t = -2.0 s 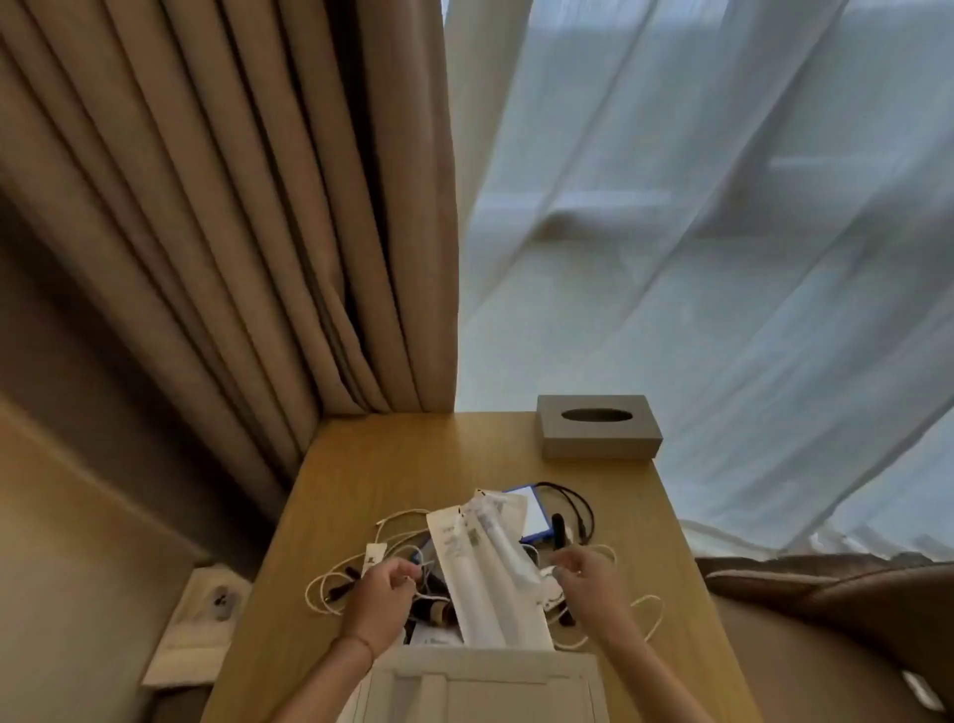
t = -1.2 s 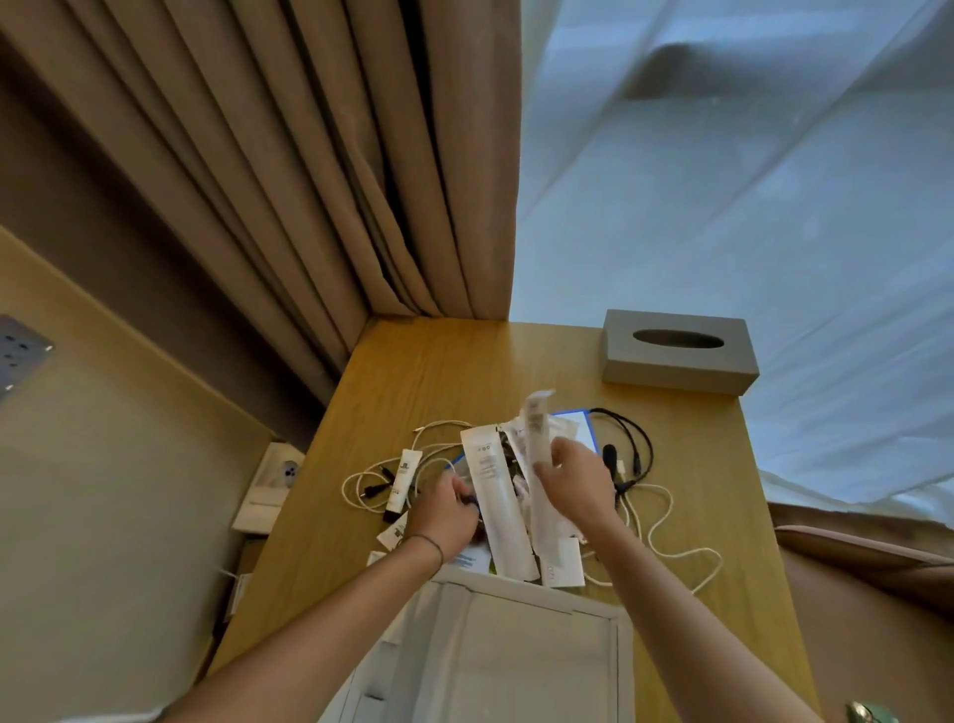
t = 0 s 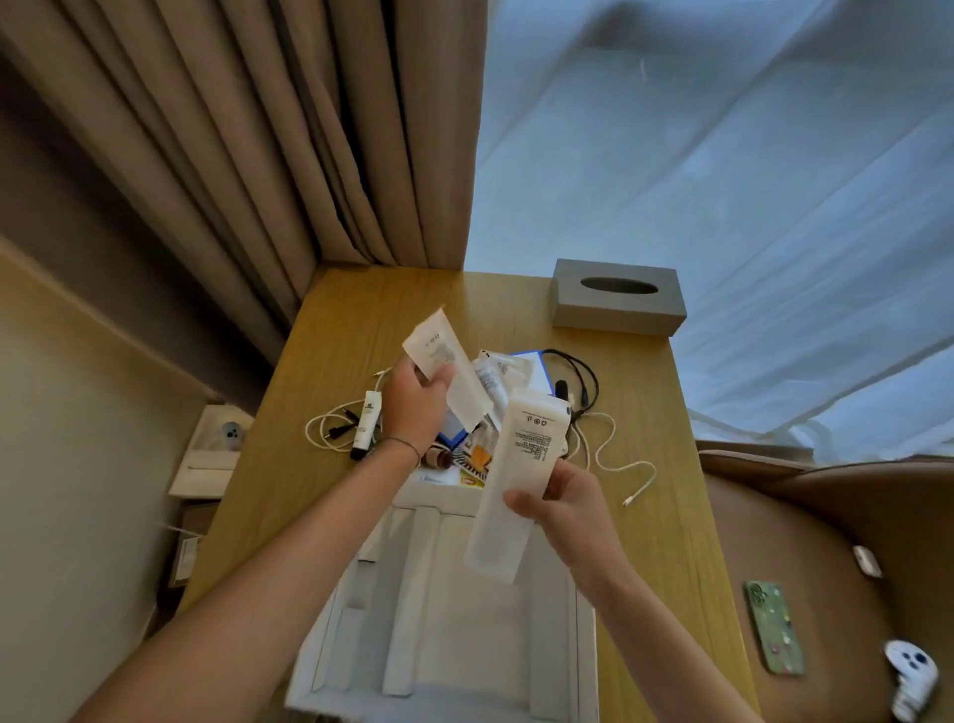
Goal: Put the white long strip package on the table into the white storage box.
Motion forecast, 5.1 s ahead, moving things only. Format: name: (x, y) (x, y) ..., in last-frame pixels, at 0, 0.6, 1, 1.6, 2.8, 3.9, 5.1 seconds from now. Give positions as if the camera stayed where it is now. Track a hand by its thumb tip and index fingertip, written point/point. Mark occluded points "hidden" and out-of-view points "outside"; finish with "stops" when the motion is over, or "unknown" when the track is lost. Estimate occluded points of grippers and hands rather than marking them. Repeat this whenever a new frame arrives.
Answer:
long white sealed package: (516, 486) (451, 600) (449, 604) hidden (445, 561) stops
long white sealed package: (449, 371) (330, 435) (350, 501) (470, 592) (482, 573) stops
long white sealed package: (495, 385) (495, 385) (495, 385) (495, 385) (498, 403) (550, 418) (518, 578)
small white sachet: (513, 373) (513, 373) (513, 373) (513, 373) (513, 373) (512, 379) (444, 432)
left hand: (449, 366)/(438, 357) (320, 419)/(308, 404) (348, 488)/(343, 461) (475, 579)/(479, 550) (451, 507)/(442, 524) (502, 372)/(512, 348) (448, 406)/(436, 397)
right hand: (507, 500)/(506, 465) (454, 597)/(453, 577) (452, 580)/(468, 575) (518, 545)/(523, 565) (521, 404)/(512, 393) (547, 389)/(548, 386) (511, 541)/(500, 521)

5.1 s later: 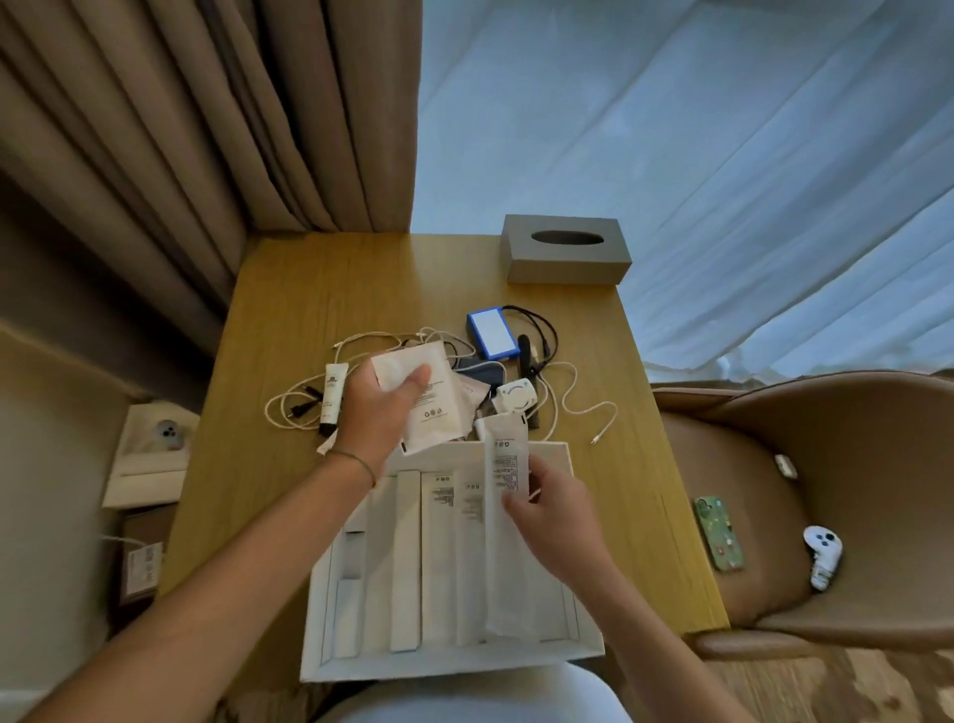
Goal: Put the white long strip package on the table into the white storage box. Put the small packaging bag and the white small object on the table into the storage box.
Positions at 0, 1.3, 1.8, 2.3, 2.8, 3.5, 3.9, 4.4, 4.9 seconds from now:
long white sealed package: (507, 525) (501, 565) stops
small white sachet: (420, 395) (441, 548) (457, 600) stops
small white sachet: (418, 436) (418, 436) (418, 436) (418, 436) (418, 436) (418, 436) (417, 440) (409, 434) (403, 420)
snack packet with orange mark and striped edge: (470, 397) (470, 397) (470, 397) (470, 397) (470, 397) (445, 411) (468, 379) (499, 417) (467, 514)
left hand: (425, 366)/(410, 359) (445, 539)/(439, 518) (462, 578)/(459, 552) (467, 540)/(478, 521) (405, 421)/(418, 414) (395, 414)/(386, 424) (425, 437)/(384, 420) (411, 412)/(401, 397) (380, 413)/(374, 394)
right hand: (503, 488)/(491, 471) (488, 531)/(486, 511) (509, 520)/(505, 498) (508, 448)/(495, 444) (474, 398)/(463, 378) (453, 411)/(449, 387) (459, 383)/(475, 353) (483, 396)/(485, 407) (465, 530)/(458, 508)

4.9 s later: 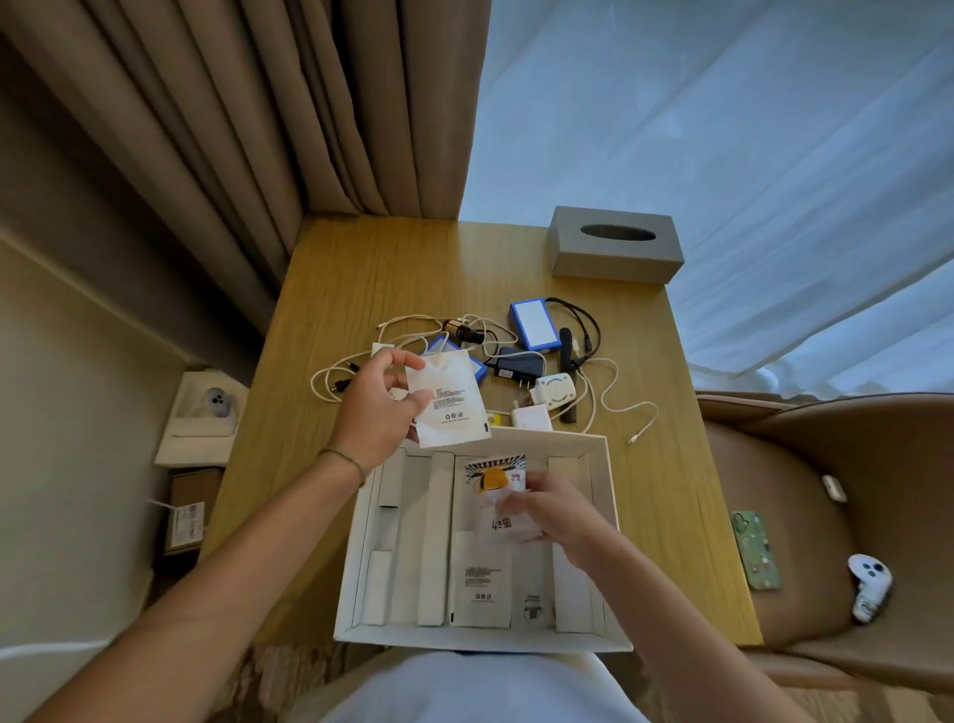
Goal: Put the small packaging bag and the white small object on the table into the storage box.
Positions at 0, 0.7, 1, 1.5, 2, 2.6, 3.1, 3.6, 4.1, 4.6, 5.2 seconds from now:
small white sachet: (447, 398) (456, 503) (500, 509) (532, 513) stops
snack packet with orange mark and striped edge: (502, 496) (498, 485) (477, 487) stops
white rounded plug-in device: (553, 391) (553, 391) (553, 391) (553, 391) (553, 391) (546, 394) (580, 358) (608, 386) (589, 439) (536, 552) (530, 597)
white 120W charger block: (532, 419) (532, 419) (532, 419) (532, 419) (532, 419) (532, 419) (532, 419) (536, 431) (531, 414) (485, 359) (472, 557)
left hand: (424, 391)/(421, 371) (432, 493)/(445, 475) (488, 501)/(499, 482) (525, 499)/(533, 480) (540, 462)/(541, 454) (493, 392)/(500, 389) (526, 399)/(541, 394) (518, 421)/(561, 415) (530, 427)/(544, 400) (516, 371)/(497, 323) (495, 533)/(479, 534)
right hand: (498, 513)/(493, 491) (505, 479)/(506, 471) (555, 476)/(550, 459) (599, 471)/(583, 458) (596, 387)/(581, 378) (562, 398)/(548, 374) (564, 377)/(579, 356) (597, 378)/(608, 366) (581, 431)/(596, 410) (523, 555)/(526, 519) (521, 592)/(520, 566)

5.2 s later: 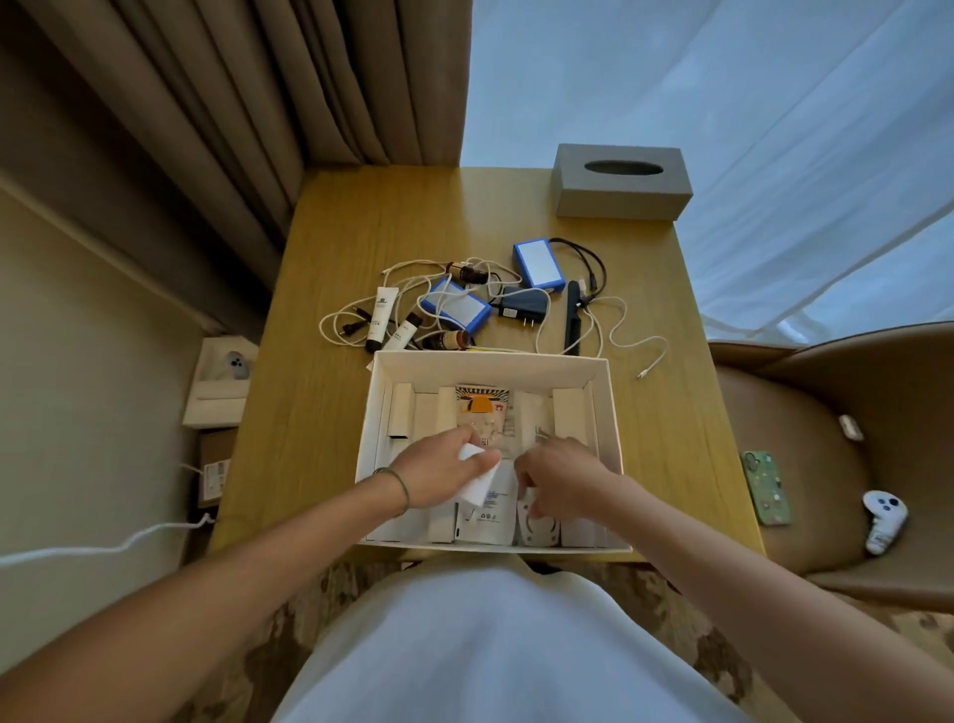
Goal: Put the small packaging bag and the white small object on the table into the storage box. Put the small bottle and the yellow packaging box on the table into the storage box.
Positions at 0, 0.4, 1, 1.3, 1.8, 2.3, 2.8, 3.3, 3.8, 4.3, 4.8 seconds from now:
white 120W charger block: (477, 474) (486, 502) (501, 524) stops
white tube with black cap: (401, 335) (401, 335) (401, 335) (401, 335) (401, 335) (381, 346) (392, 271) (395, 329) (397, 456) (398, 493) (409, 498)
white tube with black cap: (380, 316) (380, 316) (380, 316) (380, 316) (380, 316) (380, 316) (383, 310) (386, 310) (352, 336) (360, 372) (397, 428)
left hand: (498, 449)/(484, 454) (502, 507)/(503, 471) (503, 523)/(510, 494) (495, 420)/(499, 420) (360, 321)/(373, 317) (333, 331)/(345, 328) (377, 315)/(373, 304) (382, 318)/(374, 294) (353, 337)/(332, 308) (347, 378)/(341, 361) (400, 421)/(406, 387)
right hand: (526, 510)/(526, 486) (547, 471)/(536, 460) (534, 454)/(518, 434) (513, 395)/(499, 394) (423, 316)/(405, 319) (405, 326)/(399, 325) (409, 318)/(413, 286) (387, 356)/(395, 333) (413, 434)/(414, 432) (410, 462)/(414, 457) (451, 425)/(434, 410)

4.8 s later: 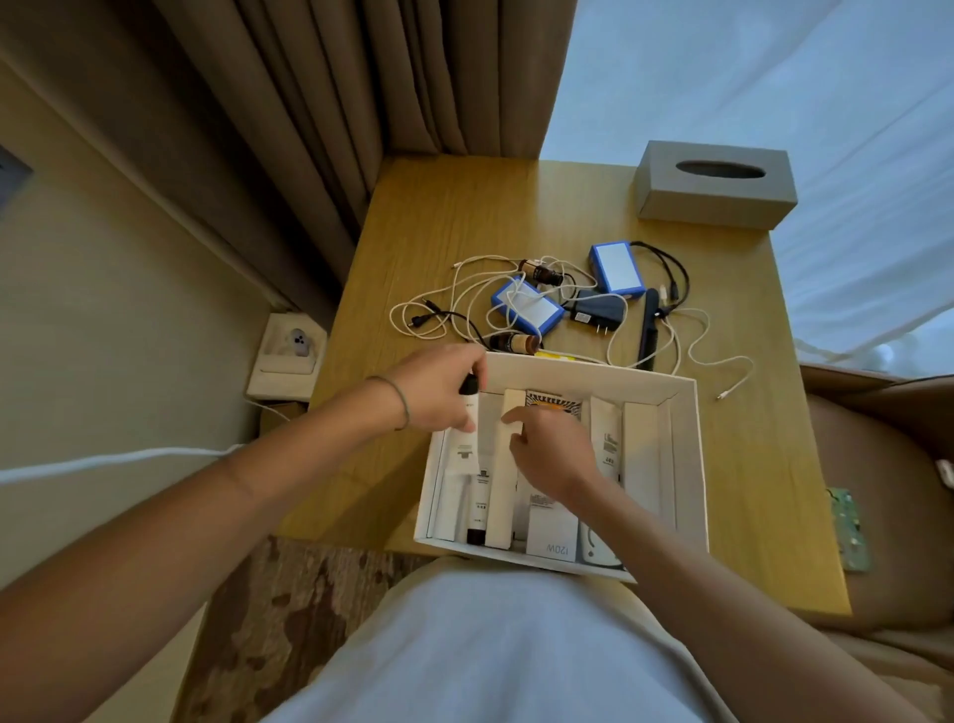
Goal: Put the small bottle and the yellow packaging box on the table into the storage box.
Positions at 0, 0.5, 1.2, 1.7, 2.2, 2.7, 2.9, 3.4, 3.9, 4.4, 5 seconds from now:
white tube with black cap: (465, 428) (473, 504) stops
small brown bottle with black cap: (516, 343) (516, 343) (516, 343) (511, 341) (506, 340) (587, 284) (591, 299) (590, 306) (524, 380) (487, 416) hidden
small brown bottle with black cap: (543, 273) (543, 273) (543, 273) (543, 273) (543, 273) (539, 275) (537, 282) (533, 268) (507, 257) (452, 343) (498, 398)
left hand: (475, 424)/(484, 391) (490, 470)/(487, 465) (516, 396)/(520, 398) (475, 300)/(484, 306) (465, 269)/(475, 278) (525, 253)/(541, 252) (521, 271)/(536, 262) (521, 262)/(526, 259) (516, 263)/(512, 257) (456, 347)/(452, 345) (507, 404)/(506, 378)
right hand: (520, 431)/(503, 413) (554, 442)/(535, 430) (556, 369)/(537, 369) (522, 331)/(518, 326) (509, 336)/(518, 320) (577, 288)/(585, 286) (580, 306)/(587, 292) (580, 314)/(587, 289) (523, 372)/(514, 362) (479, 410)/(484, 386) (518, 423)/(504, 402)

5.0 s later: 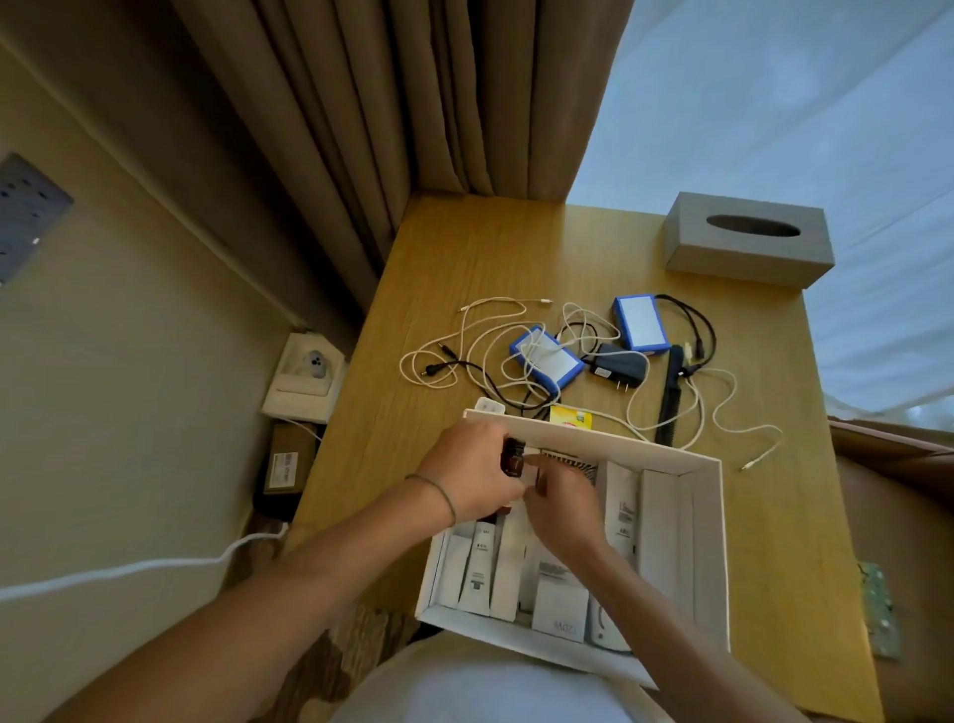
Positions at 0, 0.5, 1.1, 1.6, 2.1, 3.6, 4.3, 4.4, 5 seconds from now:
small brown bottle with black cap: (511, 459) (508, 471) (505, 482) stops
yellow tea packet: (571, 417) (571, 417) (571, 417) (572, 420) (574, 439) (560, 548) stops
small white plug adapter: (489, 407) (489, 407) (490, 409) (492, 411) (487, 412) (529, 464) (538, 563) (534, 574) (533, 608)
left hand: (520, 474)/(520, 444) (516, 473)/(510, 450) (505, 362)/(504, 370) (522, 403)/(485, 393) (491, 406)/(487, 394) (531, 485)/(533, 443) (530, 562)/(534, 548) (529, 578)/(528, 560) (583, 572)/(546, 553)
right hand: (530, 486)/(517, 461) (558, 491)/(540, 465) (586, 378)/(573, 379) (582, 409)/(556, 408) (562, 426)/(554, 430) (581, 541)/(573, 525) (621, 534)/(605, 505) (622, 536)/(607, 507) (621, 518)/(601, 493)

